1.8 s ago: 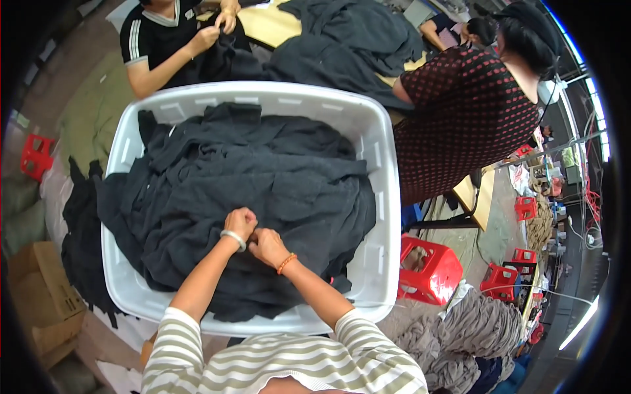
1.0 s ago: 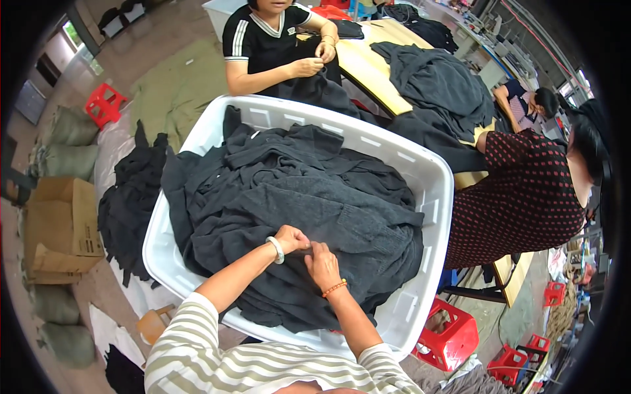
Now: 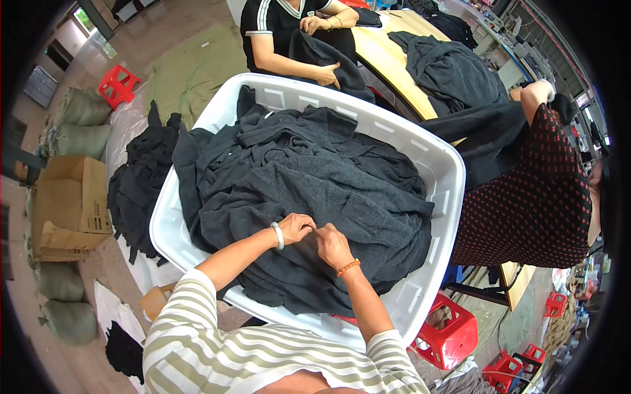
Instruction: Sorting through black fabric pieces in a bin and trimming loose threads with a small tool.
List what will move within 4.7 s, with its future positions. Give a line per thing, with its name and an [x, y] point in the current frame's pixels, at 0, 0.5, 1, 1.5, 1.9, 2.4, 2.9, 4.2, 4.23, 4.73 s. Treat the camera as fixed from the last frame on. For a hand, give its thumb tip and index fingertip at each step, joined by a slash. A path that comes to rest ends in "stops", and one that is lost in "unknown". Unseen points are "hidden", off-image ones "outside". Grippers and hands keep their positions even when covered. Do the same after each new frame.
black knit cardigan: [311, 209] [317, 216] [325, 219] [323, 210] [323, 212] [327, 217] [327, 229] [326, 220] [328, 220] [332, 217]
left hand: [310, 228]/[312, 228] [334, 236]/[338, 232] [346, 231]/[351, 219] [349, 234]/[346, 232] [348, 248]/[346, 245] [345, 250]/[347, 248] [340, 254]/[340, 256] [370, 260]/[368, 254] [371, 261]/[369, 254] [366, 264]/[368, 263]
right hand: [318, 237]/[317, 233] [344, 258]/[344, 255] [347, 257]/[347, 252] [349, 254]/[351, 249] [348, 258]/[355, 246] [354, 261]/[352, 252] [352, 270]/[354, 270] [371, 272]/[375, 264] [371, 273]/[375, 264] [375, 275]/[373, 267]

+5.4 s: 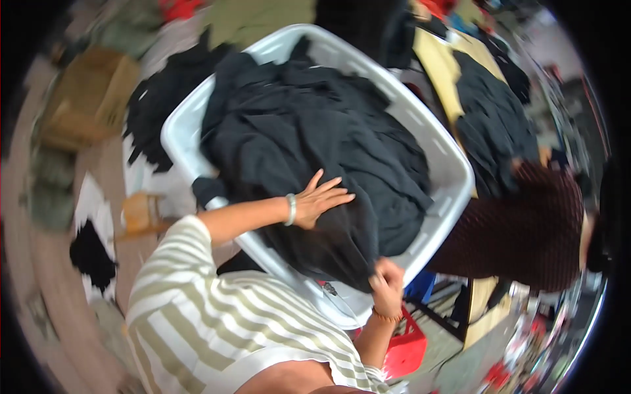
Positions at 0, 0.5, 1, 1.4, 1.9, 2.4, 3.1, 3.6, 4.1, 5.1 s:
red air blow gun with metal nozzle: [321, 284] [321, 284] [321, 284] [321, 284] [321, 284] [310, 271] [334, 275] [346, 215] hidden [333, 222]
black knit cardigan: [311, 187] [266, 174] [161, 61] [168, 96] stops
black knit cardigan: hidden hidden [323, 165] [323, 165] [323, 165] [318, 159] [304, 178] [313, 160] [310, 167] [292, 161]
left hand: [319, 222]/[350, 198] [252, 125]/[256, 112] [143, 45]/[129, 43] [311, 142]/[318, 122] [286, 169]/[295, 147] [291, 159]/[300, 144] [298, 196]/[306, 172] [317, 186]/[313, 180] [375, 266]/[388, 256] [228, 83]/[228, 78]
right hand: [369, 280]/[380, 284] [386, 195]/[385, 188] [366, 227]/[375, 222] [355, 245]/[362, 236] [347, 243]/[352, 236] [312, 281]/[321, 283] [333, 284]/[343, 287] [329, 224]/[346, 229] [323, 217]/[325, 208] [338, 236]/[351, 238]

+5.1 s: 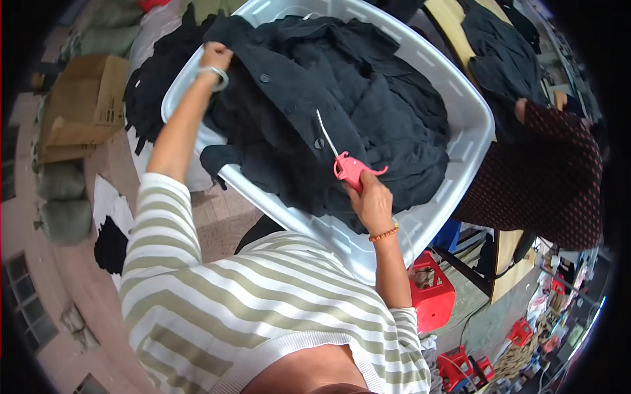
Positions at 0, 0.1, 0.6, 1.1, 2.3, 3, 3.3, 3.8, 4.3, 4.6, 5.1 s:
red air blow gun with metal nozzle: [351, 170] [347, 180] [330, 162] [315, 149] [382, 213] [384, 198] [385, 191] [386, 180] [420, 217] [418, 218] [357, 154]
black knit cardigan: [301, 113] [300, 113] [297, 117] [299, 115] [302, 130] [331, 138] [351, 153] [340, 123] [578, 94] hidden hidden
left hand: [220, 47]/[219, 43] [259, 93]/[257, 92] [276, 86]/[274, 85] [284, 108]/[286, 108] [298, 148]/[295, 151] [336, 189]/[347, 167] [298, 176]/[307, 140] [321, 126]/[334, 125] unknown
right hand: [358, 185]/[372, 185] [347, 193]/[358, 191] [335, 167]/[345, 160] [315, 163]/[330, 160] [376, 220]/[384, 217] [354, 168]/[361, 154] [344, 190]/[355, 164] [377, 188]/[373, 196] [408, 222]/[401, 219] [403, 222]/[397, 222] [343, 174]/[360, 172]

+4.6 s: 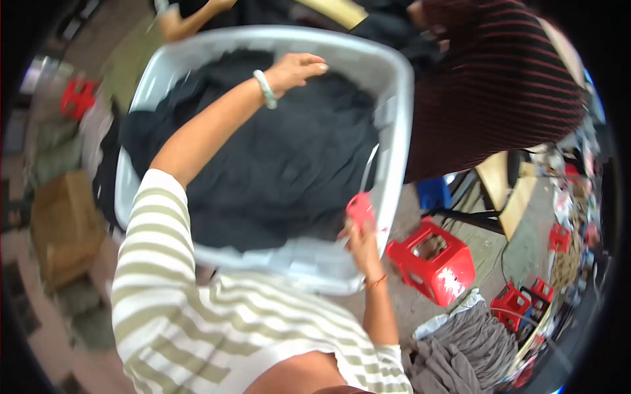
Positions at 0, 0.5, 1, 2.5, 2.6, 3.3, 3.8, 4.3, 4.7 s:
red air blow gun with metal nozzle: [361, 211] [279, 178] [318, 155] [329, 164] [331, 164] [343, 160] [384, 199] [321, 157] [285, 156]
black knit cardigan: [281, 158] [281, 158] [280, 183] [277, 128] [277, 131] [281, 152] [282, 142] [264, 151] [256, 136]
left hand: [322, 66]/[319, 63] [214, 198]/[209, 187] [142, 196]/[146, 189] [192, 114]/[184, 110] [189, 111]/[181, 107] [282, 98]/[284, 88] [329, 94]/[328, 91] [162, 130]/[165, 127] [146, 62]/[145, 60]
right hand: [347, 222]/[345, 222] [274, 202]/[289, 191] [296, 185]/[304, 182] [322, 181]/[338, 181] [322, 178]/[337, 178] [336, 175]/[347, 177] [372, 205]/[378, 208] [319, 178]/[329, 164] [283, 183]/[297, 182]

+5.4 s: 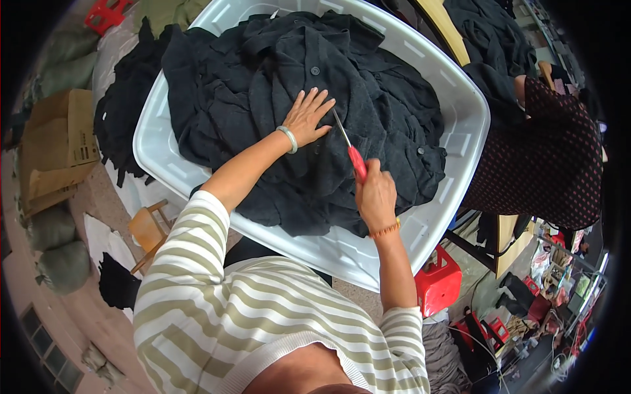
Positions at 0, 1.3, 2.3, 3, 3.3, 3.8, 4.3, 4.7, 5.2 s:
red air blow gun with metal nozzle: [357, 163] [354, 232] [328, 229] [365, 233] [387, 229] [396, 215] [406, 199] [399, 229] [405, 233]
black knit cardigan: [315, 113] [308, 130] [327, 131] [312, 124] [338, 121] [340, 158] [338, 157] [465, 70] hidden
left hand: [328, 126]/[332, 100] [312, 164]/[312, 161] [300, 150]/[308, 153] [295, 95]/[259, 76] [338, 117]/[333, 102] [334, 195]/[327, 147] [319, 179]/[332, 158] [522, 40]/[520, 42] [389, 97]/[387, 81]
right hand: [356, 170]/[368, 167] [354, 244]/[363, 237] [330, 243]/[342, 238] [363, 240]/[368, 229] [380, 233]/[386, 228] [354, 208]/[357, 196] [404, 214]/[406, 201] [395, 233]/[399, 227] [398, 236]/[401, 247]

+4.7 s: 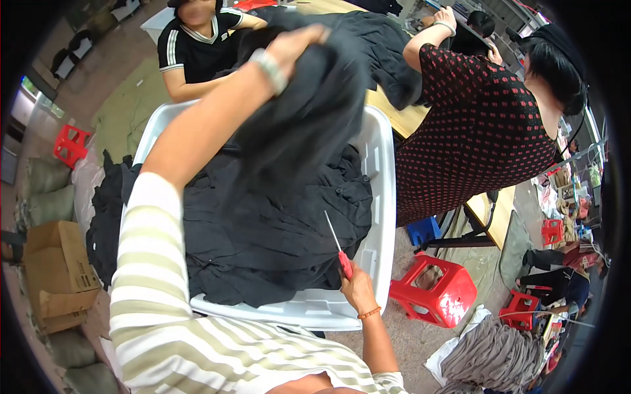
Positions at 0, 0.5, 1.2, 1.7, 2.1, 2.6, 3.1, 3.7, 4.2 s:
red air blow gun with metal nozzle: [345, 264] [355, 265] [293, 234] [316, 225] [305, 182] [371, 237] [363, 231] [296, 200] [265, 240]
black knit cardigan: [271, 236] [271, 236] [271, 236] [260, 218] [225, 174] [267, 193] [255, 192] [173, 168] [228, 213]
left hand: [325, 34]/[329, 37] [273, 163]/[271, 149] [197, 244]/[181, 219] [168, 200]/[173, 187] [119, 204]/[112, 193] [314, 199]/[323, 186] [366, 203]/[363, 200] [41, 168]/[47, 149] [205, 222]/[182, 205]
right hand: [342, 269]/[346, 262] [348, 270]/[360, 278] [296, 249]/[304, 242] [310, 248]/[324, 243] [300, 196]/[315, 197] [367, 250]/[370, 249] [338, 243]/[359, 240] [300, 215]/[308, 212] [270, 244]/[273, 234]

